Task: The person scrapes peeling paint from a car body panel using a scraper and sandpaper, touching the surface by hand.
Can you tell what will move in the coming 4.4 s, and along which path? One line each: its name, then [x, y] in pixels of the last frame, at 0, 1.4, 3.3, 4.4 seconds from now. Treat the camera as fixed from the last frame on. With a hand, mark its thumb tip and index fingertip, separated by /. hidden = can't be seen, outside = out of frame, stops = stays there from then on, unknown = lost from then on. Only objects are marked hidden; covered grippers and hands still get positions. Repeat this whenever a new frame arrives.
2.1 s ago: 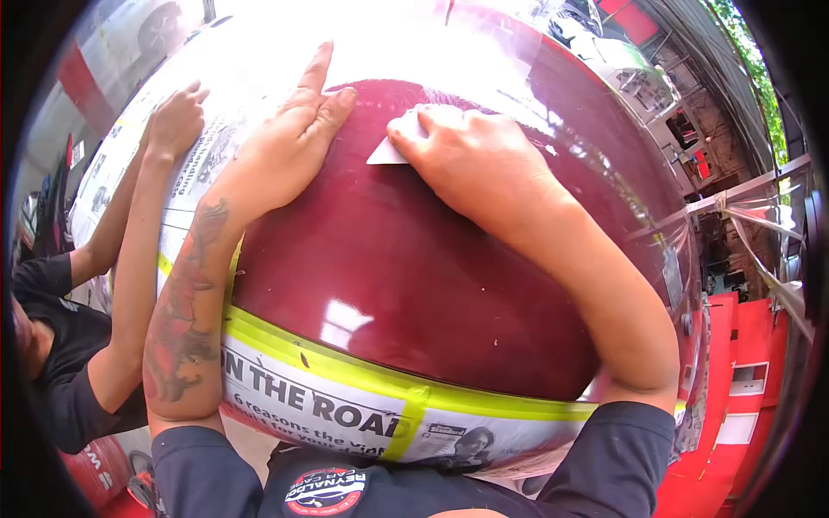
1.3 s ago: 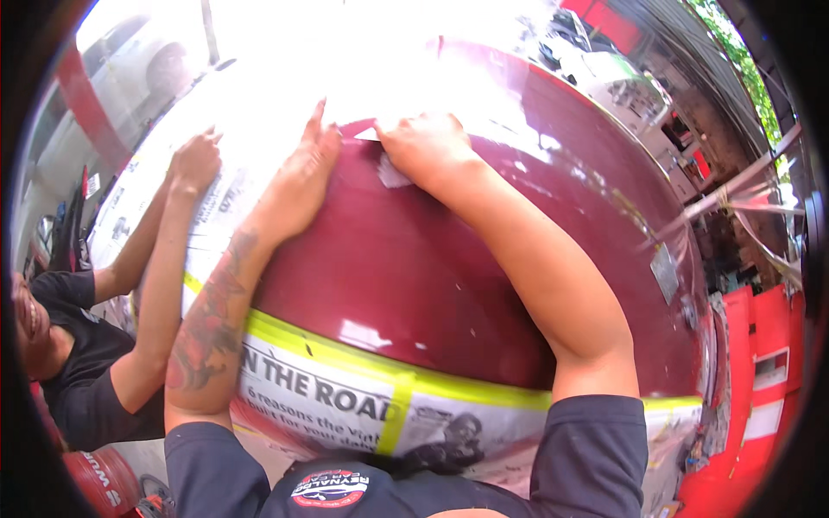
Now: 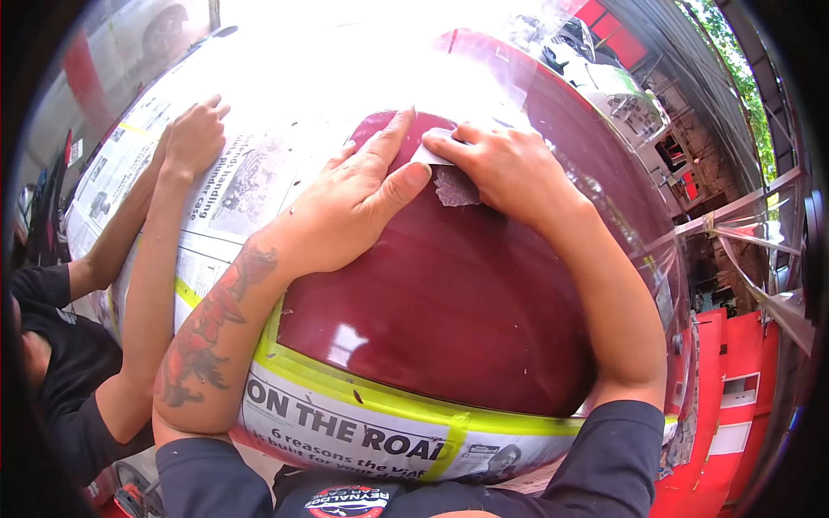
flat gray metal scraper blade: [438, 148] [628, 317] [641, 367] [548, 9]
left hand: [418, 167]/[398, 110] [479, 480]/[554, 390] [267, 256]/[261, 174] [167, 384]/[145, 304]
right hand: [469, 159]/[438, 137] [623, 337]/[633, 321] [655, 404]/[668, 335] outside

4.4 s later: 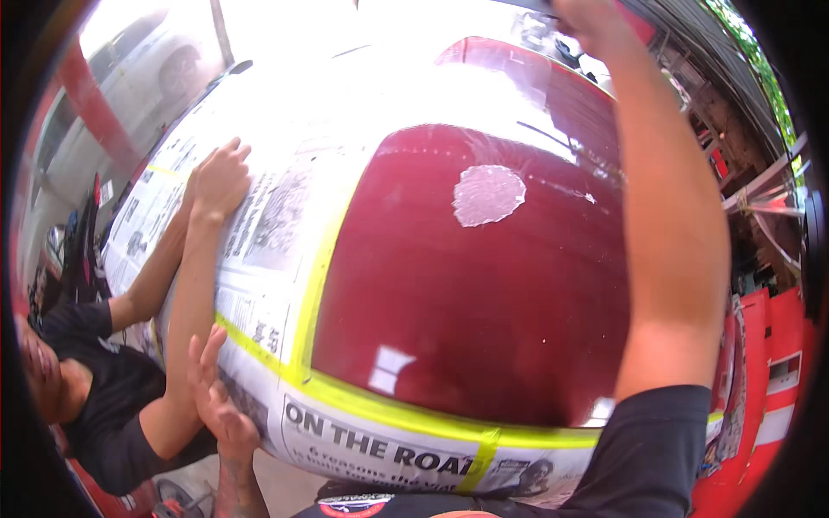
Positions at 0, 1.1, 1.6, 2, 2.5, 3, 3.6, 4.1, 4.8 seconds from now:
flat gray metal scraper blade: [551, 6] [518, 276] [537, 232] [550, 196] [510, 212] [476, 228] [488, 214] [479, 244] [457, 254]
left hand: [214, 407]/[192, 334] [242, 385]/[234, 311] [275, 359]/[235, 303] outside outside unknown
right hand: outside [579, 282]/[555, 247] unknown

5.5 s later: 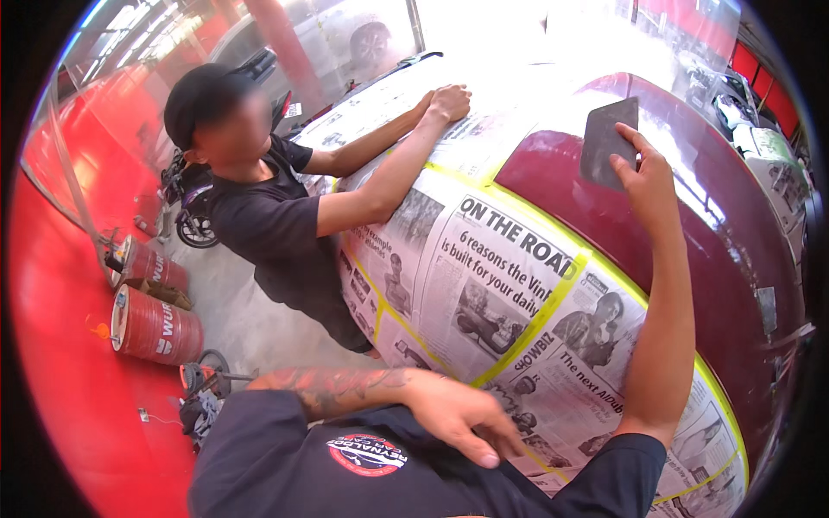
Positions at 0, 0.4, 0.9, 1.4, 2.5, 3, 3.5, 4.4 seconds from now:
flat gray metal scraper blade: [610, 144] [693, 134] [716, 160] [642, 182] [643, 170] [598, 152] [623, 156] [607, 138]
left hand: [494, 463]/[518, 450] [653, 378]/[666, 376] [666, 327]/[646, 304] [687, 299]/[670, 269] [685, 306]/[680, 277] [688, 299]/[676, 269] [692, 281]/[676, 252] [693, 276]/[681, 245]
right hand: [616, 158]/[621, 128] [666, 147]/[706, 131] [716, 174]/[734, 164] [645, 174]/[647, 163] [647, 160]/[653, 152] [604, 143]/[608, 131] [655, 181]/[622, 144] [629, 153]/[607, 136]

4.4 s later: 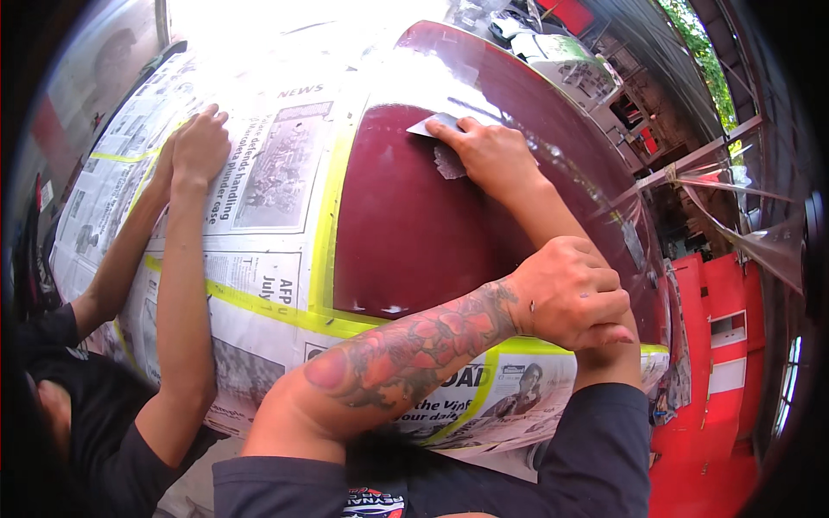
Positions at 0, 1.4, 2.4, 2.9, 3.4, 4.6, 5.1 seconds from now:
flat gray metal scraper blade: [437, 128] [495, 190] [483, 153] [476, 158] [474, 158] [496, 157] [480, 163]
left hand: [621, 340]/[602, 308] [620, 331]/[628, 298] [624, 314]/[634, 298] [625, 316]/[632, 304] [620, 319]/[627, 308] [615, 325]/[622, 309] [613, 326]/[623, 312]
right hand: [471, 145]/[436, 125] [480, 206]/[497, 158] [481, 171]/[489, 148] [471, 176]/[484, 151] [468, 178]/[483, 150] [491, 182]/[501, 143] [479, 187]/[486, 153]

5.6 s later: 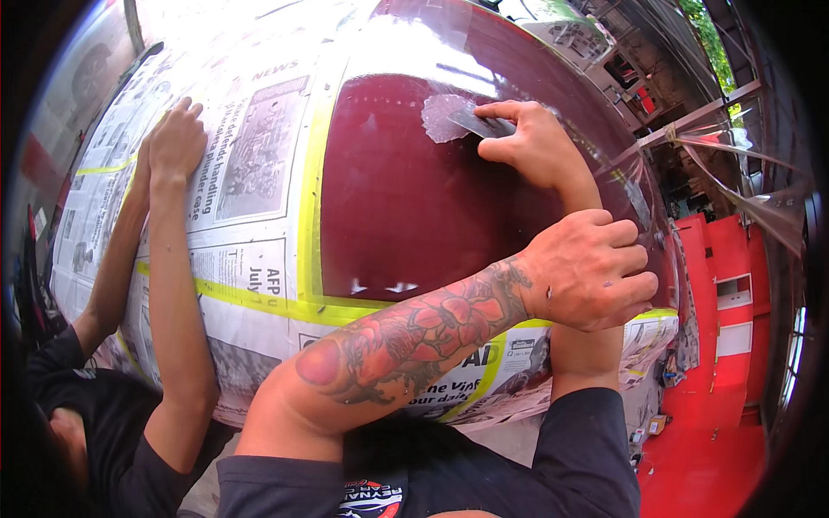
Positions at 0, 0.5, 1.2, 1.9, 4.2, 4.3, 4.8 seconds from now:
flat gray metal scraper blade: [481, 124] [470, 128] [479, 125] [468, 122] [448, 117] [446, 116] [456, 122]
left hand: [627, 299]/[638, 283] [625, 300]/[634, 286] [628, 298]/[631, 283] [628, 302]/[630, 285] [625, 310]/[623, 290] [628, 311]/[619, 290] [624, 312]/[628, 292]
right hand: [486, 148]/[482, 116] [469, 151]/[474, 112] [482, 149]/[477, 109] [471, 147]/[472, 115] [444, 140]/[454, 121] [437, 137]/[451, 124] [453, 142]/[463, 110]

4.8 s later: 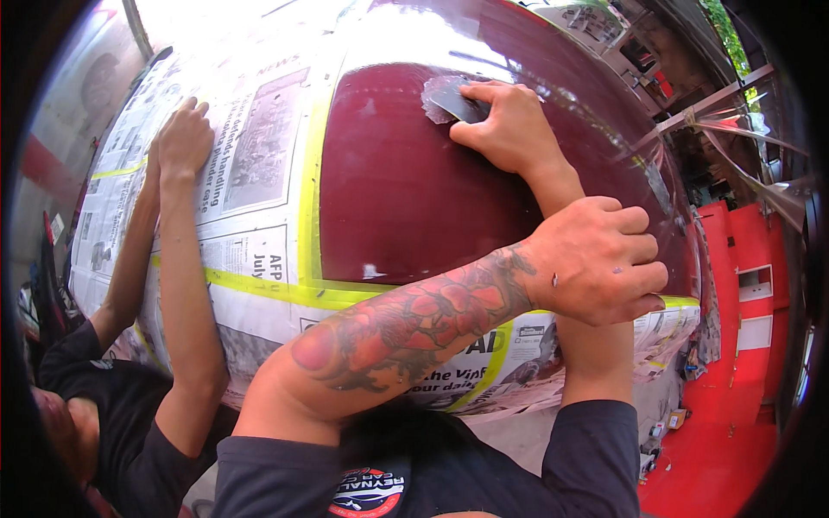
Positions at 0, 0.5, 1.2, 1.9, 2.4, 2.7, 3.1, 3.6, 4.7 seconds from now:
flat gray metal scraper blade: [459, 104] [456, 100] [474, 99] [462, 100] [467, 108] [457, 91] [490, 109] [481, 104] [475, 99]
left hand: [639, 298]/[642, 276] [639, 301]/[636, 279] [649, 277]/[631, 256] [646, 275]/[633, 257] [645, 295]/[631, 274] [638, 295]/[632, 270] [639, 299]/[637, 273] [645, 304]/[630, 277] unknown
right hand: [455, 123]/[465, 91] [452, 122]/[466, 87] [477, 128]/[486, 85] [470, 118]/[473, 88] [452, 126]/[470, 97] [454, 109]/[470, 81] [488, 134]/[487, 99] [479, 124]/[483, 96] [469, 116]/[479, 88]

